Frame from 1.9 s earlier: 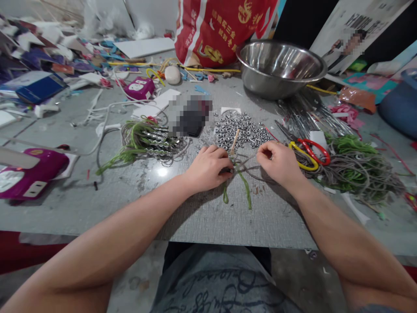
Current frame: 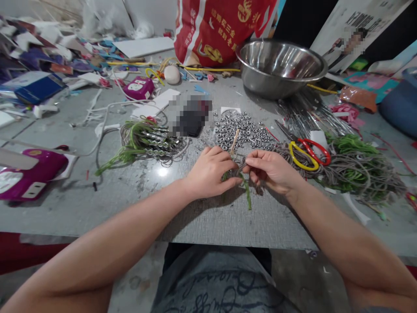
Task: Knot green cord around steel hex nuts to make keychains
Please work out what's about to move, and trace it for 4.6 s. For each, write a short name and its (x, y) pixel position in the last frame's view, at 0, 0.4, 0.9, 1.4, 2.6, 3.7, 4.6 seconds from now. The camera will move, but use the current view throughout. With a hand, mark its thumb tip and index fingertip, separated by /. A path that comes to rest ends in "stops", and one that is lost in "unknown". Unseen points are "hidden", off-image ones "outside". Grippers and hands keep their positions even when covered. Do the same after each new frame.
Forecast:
left hand: (242, 180)/(234, 172) (235, 168)/(229, 174) (236, 167)/(229, 175) (237, 165)/(228, 176) (224, 172)/(225, 173) (225, 170)/(227, 171) (227, 166)/(227, 168)
right hand: (244, 161)/(248, 163) (248, 159)/(247, 149) (235, 174)/(228, 162) (237, 169)/(235, 172) (239, 172)/(238, 175) (237, 171)/(235, 172) (236, 166)/(234, 169)

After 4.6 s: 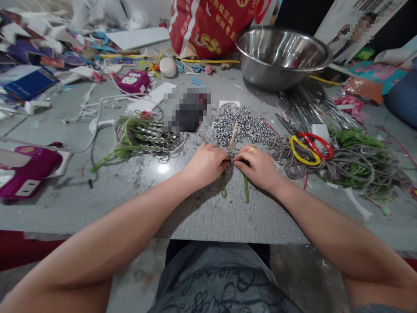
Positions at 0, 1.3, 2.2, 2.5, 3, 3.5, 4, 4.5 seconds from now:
left hand: (226, 162)/(226, 164) (223, 165)/(224, 168) (227, 169)/(226, 172) (226, 169)/(225, 173) (198, 163)/(198, 171) (193, 160)/(191, 161) (229, 168)/(229, 164) (226, 170)/(228, 168)
right hand: (235, 162)/(233, 164) (234, 167)/(232, 163) (249, 158)/(242, 155) (247, 161)/(242, 160) (253, 157)/(250, 160) (253, 155)/(250, 159) (236, 184)/(228, 182) (239, 176)/(239, 178)

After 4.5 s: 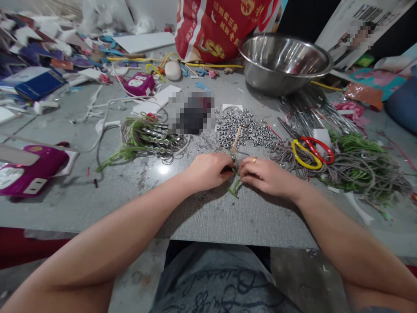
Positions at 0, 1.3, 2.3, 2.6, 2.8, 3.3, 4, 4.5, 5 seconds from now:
green and grey cord keychain: (235, 173) (234, 167) (234, 166) (234, 166) (235, 166) (237, 169) (235, 167) (238, 165) (239, 167)
left hand: (229, 172)/(230, 170) (230, 171)/(228, 170) (232, 166)/(229, 168) (231, 167)/(229, 168) (231, 168)/(230, 168) (232, 171)/(232, 167) (225, 163)/(231, 164) (234, 164)/(243, 158) (237, 164)/(238, 165)
right hand: (241, 178)/(241, 180) (236, 170)/(237, 172) (236, 165)/(236, 170) (238, 167)/(238, 171) (238, 168)/(238, 163) (242, 193)/(234, 156) (229, 197)/(225, 196) (239, 166)/(240, 164) (243, 163)/(244, 162)

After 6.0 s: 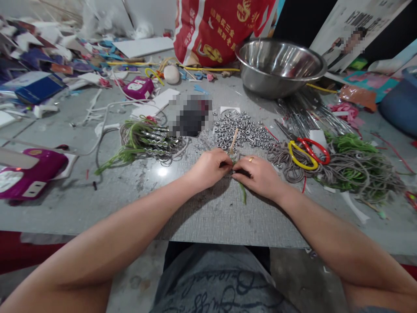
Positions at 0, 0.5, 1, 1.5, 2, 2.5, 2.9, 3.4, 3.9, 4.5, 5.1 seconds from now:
left hand: (228, 166)/(231, 169) (227, 170)/(230, 172) (227, 170)/(230, 173) (227, 171)/(230, 169) (229, 175)/(230, 159) (232, 178)/(218, 148) (226, 178)/(206, 144) (224, 162)/(229, 158) (220, 164)/(222, 167) (218, 171)/(226, 167) (224, 171)/(221, 171)
right hand: (232, 175)/(232, 172) (233, 171)/(233, 170) (234, 175)/(234, 177) (230, 192)/(230, 192) (231, 179)/(231, 158) (233, 180)/(241, 154) (243, 179)/(259, 150) (240, 167)/(234, 165) (237, 165)/(233, 167) (243, 167)/(240, 165) (239, 171)/(239, 171)

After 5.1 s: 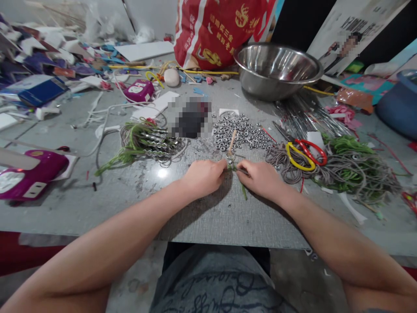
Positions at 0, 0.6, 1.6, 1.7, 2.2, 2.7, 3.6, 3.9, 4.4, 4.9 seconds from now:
left hand: (222, 172)/(220, 172) (211, 176)/(208, 178) (219, 173)/(211, 170) (221, 169)/(213, 166) (223, 165)/(222, 167) (219, 164)/(222, 164) (215, 171)/(225, 166) (220, 171)/(220, 167) (219, 172)/(218, 173) (223, 175)/(218, 174)
right hand: (238, 172)/(238, 173) (247, 178)/(248, 183) (236, 174)/(242, 168) (235, 171)/(238, 162) (233, 167)/(233, 168) (234, 168)/(236, 169) (238, 176)/(242, 182) (236, 174)/(239, 172) (243, 169)/(246, 175) (241, 177)/(245, 183)

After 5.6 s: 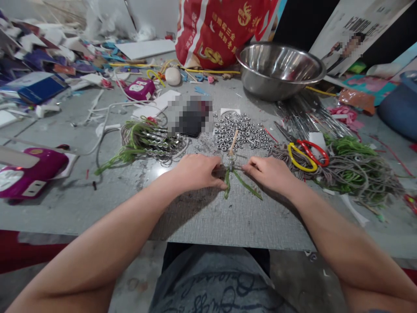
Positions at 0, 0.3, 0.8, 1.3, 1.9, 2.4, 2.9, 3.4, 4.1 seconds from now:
left hand: (225, 184)/(213, 171) (217, 162)/(217, 162) (227, 177)/(222, 176) (221, 177)/(220, 181) (225, 181)/(219, 183) (217, 160)/(221, 161) (215, 159)/(220, 162) (217, 160)/(221, 162) (222, 171)/(229, 176)
right hand: (242, 167)/(250, 172) (245, 163)/(242, 164) (236, 176)/(241, 178) (238, 179)/(243, 183) (235, 177)/(240, 180) (240, 159)/(233, 140) (248, 154)/(243, 150) (247, 161)/(247, 161) (234, 172)/(234, 158)

